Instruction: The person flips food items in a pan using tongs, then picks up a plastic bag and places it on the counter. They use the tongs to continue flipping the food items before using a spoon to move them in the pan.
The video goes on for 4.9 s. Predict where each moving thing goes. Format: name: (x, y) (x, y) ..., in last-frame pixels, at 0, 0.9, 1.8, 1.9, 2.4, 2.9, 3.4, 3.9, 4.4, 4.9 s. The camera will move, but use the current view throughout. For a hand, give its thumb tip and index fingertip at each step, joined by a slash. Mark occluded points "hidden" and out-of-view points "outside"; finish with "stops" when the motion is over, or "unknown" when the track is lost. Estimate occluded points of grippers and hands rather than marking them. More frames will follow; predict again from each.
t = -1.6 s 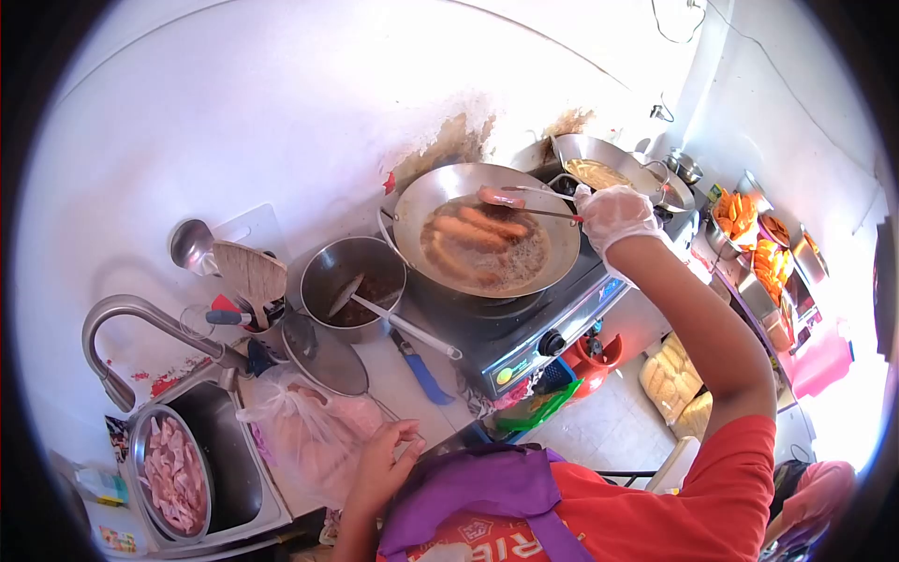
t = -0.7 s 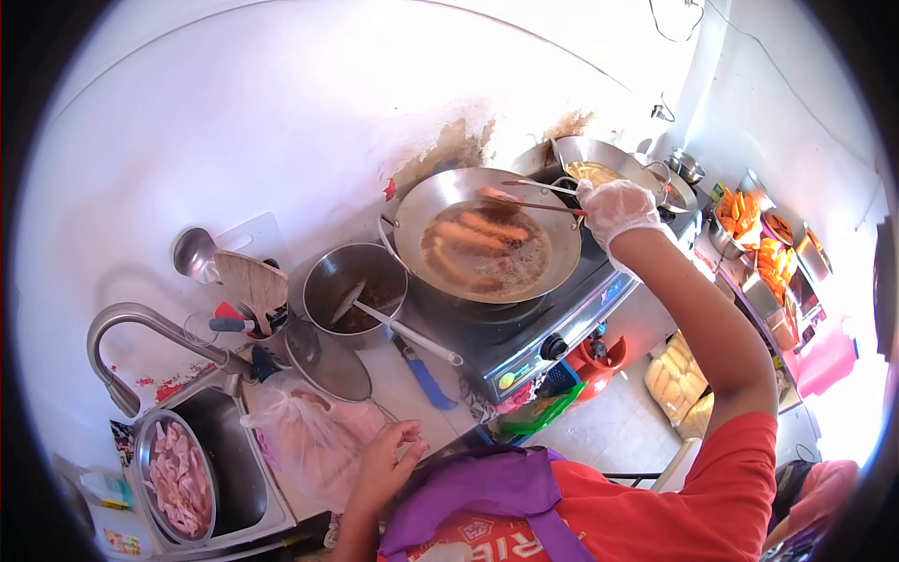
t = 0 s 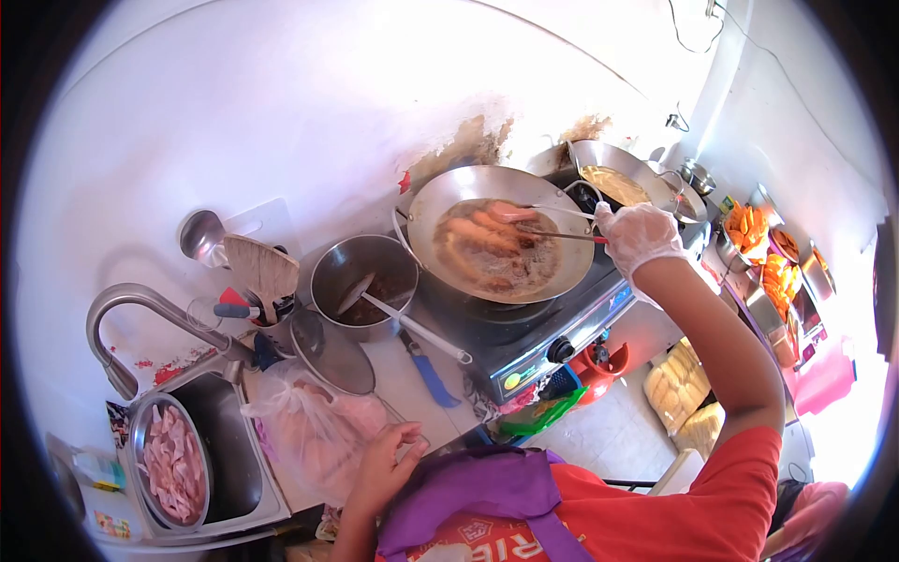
metal tongs with red grips: (579, 225) (563, 230) (595, 218) (593, 220) (619, 207) (669, 207) (645, 178) (668, 178) (565, 252) (580, 238)
left hand: (423, 448)/(417, 428) (423, 450)/(417, 429) (427, 447)/(421, 428) (430, 448)/(424, 429) (453, 452)/(446, 433) (499, 443)/(494, 428) (510, 431)/(505, 423) (475, 469)/(471, 470) (454, 477)/(449, 471) (416, 458)/(404, 441)
right hand: (613, 229)/(605, 207) (596, 226)/(587, 205) (620, 242)/(629, 222) (615, 245)/(624, 231) (643, 236)/(654, 219) (677, 223)/(691, 220) (656, 192)/(664, 188) (680, 209)/(686, 191) (597, 276)/(597, 243) (608, 268)/(606, 242)

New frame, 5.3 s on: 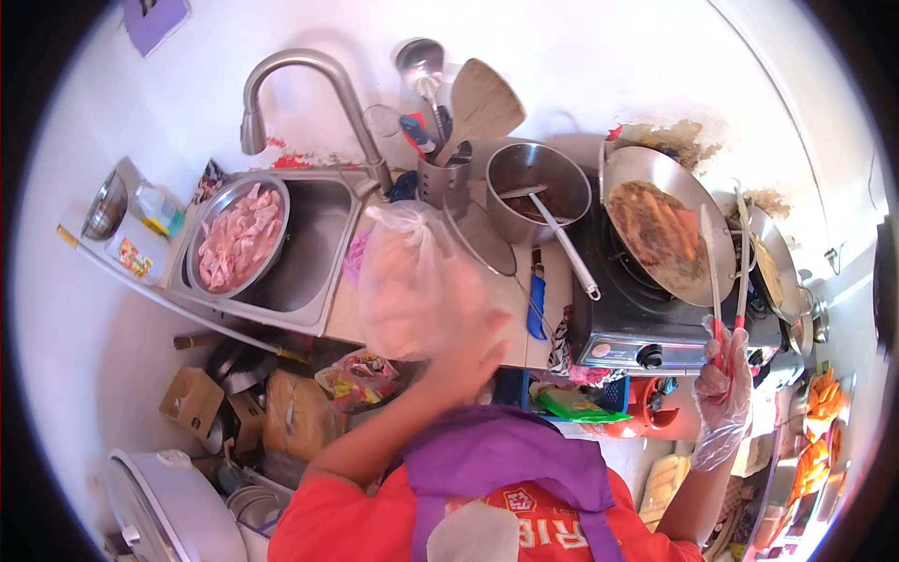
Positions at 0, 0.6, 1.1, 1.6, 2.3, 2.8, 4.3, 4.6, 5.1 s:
metal tongs with red grips: (729, 298) (732, 325) (735, 355) (737, 366) (722, 352) (763, 403) (657, 469) (666, 480) (666, 449)
translucent plastic bag of pink meat: (417, 284) (423, 282) (403, 281) (323, 341) (436, 415) (474, 394) (481, 408) (471, 389) (471, 389)
left hand: (502, 351)/(508, 316) (423, 262)/(387, 220) (360, 222)/(367, 212) (236, 272)/(276, 243) (416, 413)/(425, 407) (456, 372)/(456, 366) (493, 397)/(492, 391) (473, 445)/(469, 437) (475, 425)/(476, 416)
right hand: (744, 333)/(717, 319) (748, 358)/(719, 343) (745, 383)/(721, 381) (743, 394)/(721, 379) (735, 379)/(705, 356) (760, 438)/(746, 408) (643, 490)/(638, 476) (648, 506)/(649, 484) (635, 471)/(640, 453)

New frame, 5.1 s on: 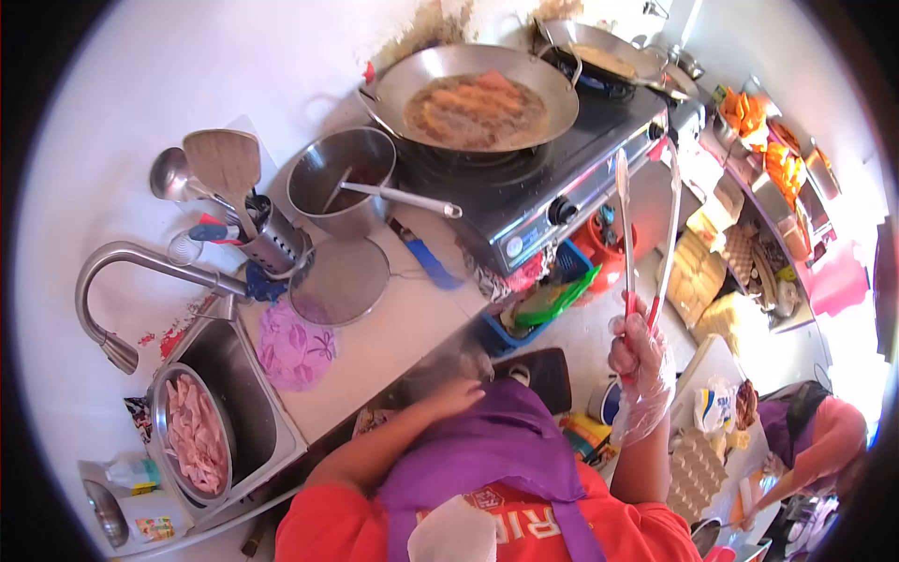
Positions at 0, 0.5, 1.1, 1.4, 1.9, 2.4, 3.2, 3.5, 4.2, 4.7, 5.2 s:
metal tongs with red grips: (646, 274) (661, 206) (654, 153) (591, 111) (533, 79) (518, 86) (548, 79) (535, 79) (572, 85) (565, 97) (571, 87)
pink ham slices: (494, 81) (494, 81) (494, 81) (494, 81) (494, 81) (489, 84) (480, 89) (472, 88) (479, 87) stops
wide wooden spatula: (225, 166) (225, 166) (225, 166) (225, 166) (225, 166) (225, 166) (225, 166) (198, 160) (234, 147) (225, 142) (247, 142)
left hand: (484, 395)/(479, 387) (494, 373)/(487, 361) (494, 368)/(494, 353) (499, 369)/(503, 351) (435, 320)/(441, 300) (260, 250)/(255, 226) (257, 232)/(258, 211) (254, 232)/(256, 214) (270, 232)/(269, 207) (268, 211)/(264, 192) (251, 216)/(254, 195)
right hand: (638, 317)/(628, 296) (679, 241)/(650, 238) (669, 211)/(657, 211) (619, 149)/(629, 142) (565, 98)/(580, 107) (559, 106)/(568, 102) (599, 105)/(597, 66) (593, 104)/(585, 65) (629, 102)/(620, 72) (616, 97)/(593, 76) (632, 109)/(606, 63)

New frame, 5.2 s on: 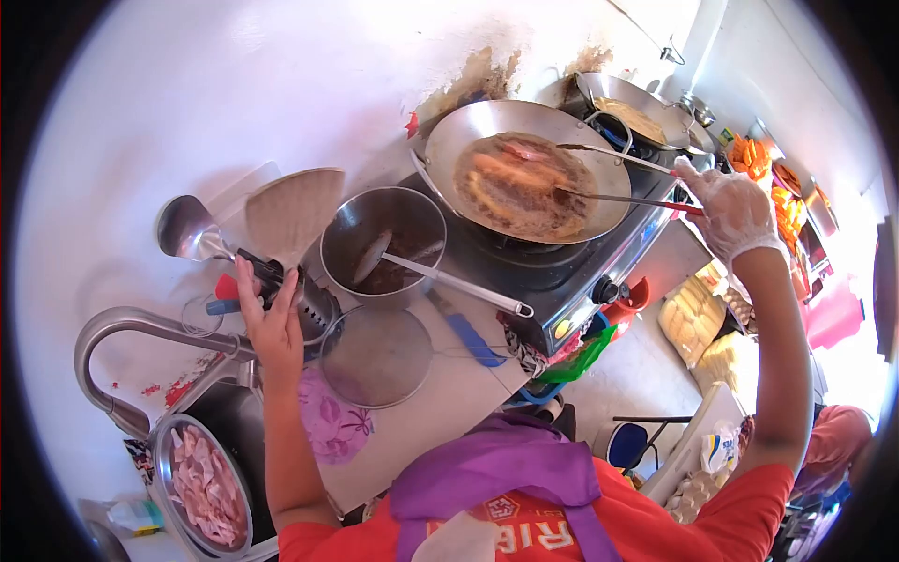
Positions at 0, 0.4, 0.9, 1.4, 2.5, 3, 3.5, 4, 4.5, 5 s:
metal tongs with red grips: (643, 183) (622, 171) (632, 159) (609, 140) (635, 145) (637, 156) stops
small metal spoon: hidden (253, 344) (486, 370) (490, 149) (516, 137) (518, 142) (519, 144) (523, 140) (528, 139) (531, 140)
wide wooden spatula: (292, 216) (314, 216) stops
left hand: (288, 295)/(292, 272) (209, 354)/(195, 328) (454, 421)/(474, 395) (458, 172)/(467, 157) (490, 154)/(496, 146) (489, 155)/(490, 155) (494, 156)/(493, 151) (497, 159)/(502, 144) (506, 157)/(503, 150) (508, 153)/(504, 151)
right hand: (696, 212)/(681, 164) (681, 200)/(668, 157) (682, 186)/(674, 142) (647, 164)/(647, 135) (676, 172)/(676, 146) (677, 179)/(678, 160) (681, 179)/(681, 157) (674, 185)/(681, 160) (670, 182)/(677, 159) unknown

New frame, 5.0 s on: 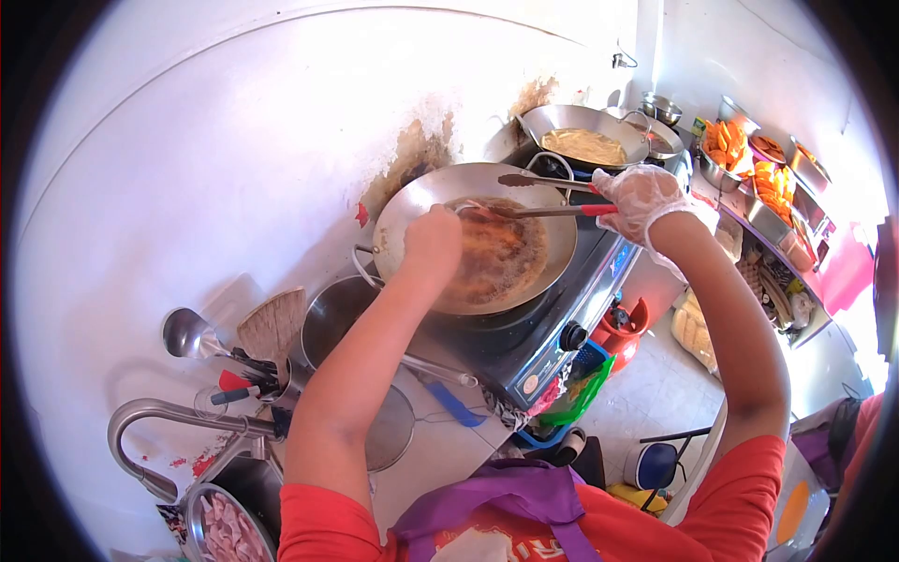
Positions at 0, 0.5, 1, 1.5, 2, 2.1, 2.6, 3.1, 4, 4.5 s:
metal tongs with red grips: (569, 197) (572, 198) (566, 198) (561, 198) (555, 193) (552, 193) (549, 192) (543, 192) stops
left hand: (444, 227)/(442, 225) (452, 226)/(450, 226) (455, 224)/(454, 222) (444, 222)/(442, 223) (440, 228)/(440, 224) (440, 229)/(440, 225) (443, 227)/(444, 225) (430, 224)/(427, 221) stops

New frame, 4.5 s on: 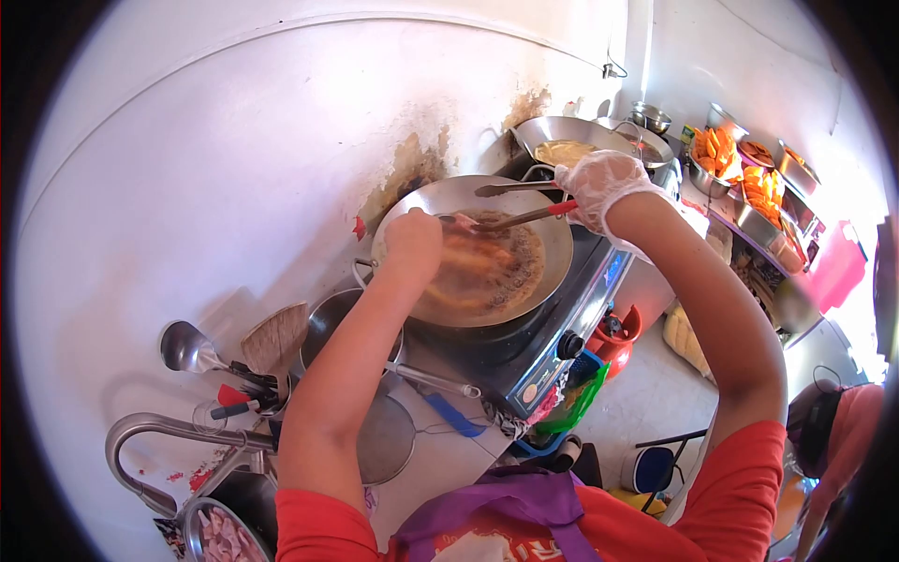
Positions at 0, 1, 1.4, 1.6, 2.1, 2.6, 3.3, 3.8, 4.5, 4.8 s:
metal tongs with red grips: (539, 201) (540, 201) (536, 200) (536, 200) (534, 201) (526, 201) (523, 196) (520, 192) (520, 198) (525, 199)
small metal spoon: (447, 218) (443, 217) (445, 218) (445, 218) (443, 219) (445, 220) (451, 220) (453, 219) (470, 228) (468, 227)
left hand: (424, 236)/(422, 234) (425, 236)/(421, 236) (423, 236)/(421, 234) (424, 234)/(422, 235) (423, 235)/(423, 233) (424, 235)/(423, 233) (428, 238)/(427, 235) (431, 240)/(431, 235) (449, 242)/(449, 239) (442, 242)/(441, 238)
right hand: (578, 212)/(574, 185) (581, 212)/(573, 187) (575, 208)/(569, 187) (574, 201)/(571, 186) (570, 203)/(570, 190) (565, 205)/(557, 192) (569, 202)/(569, 190) (569, 193)/(559, 180) (563, 199)/(555, 185) (571, 205)/(564, 189)

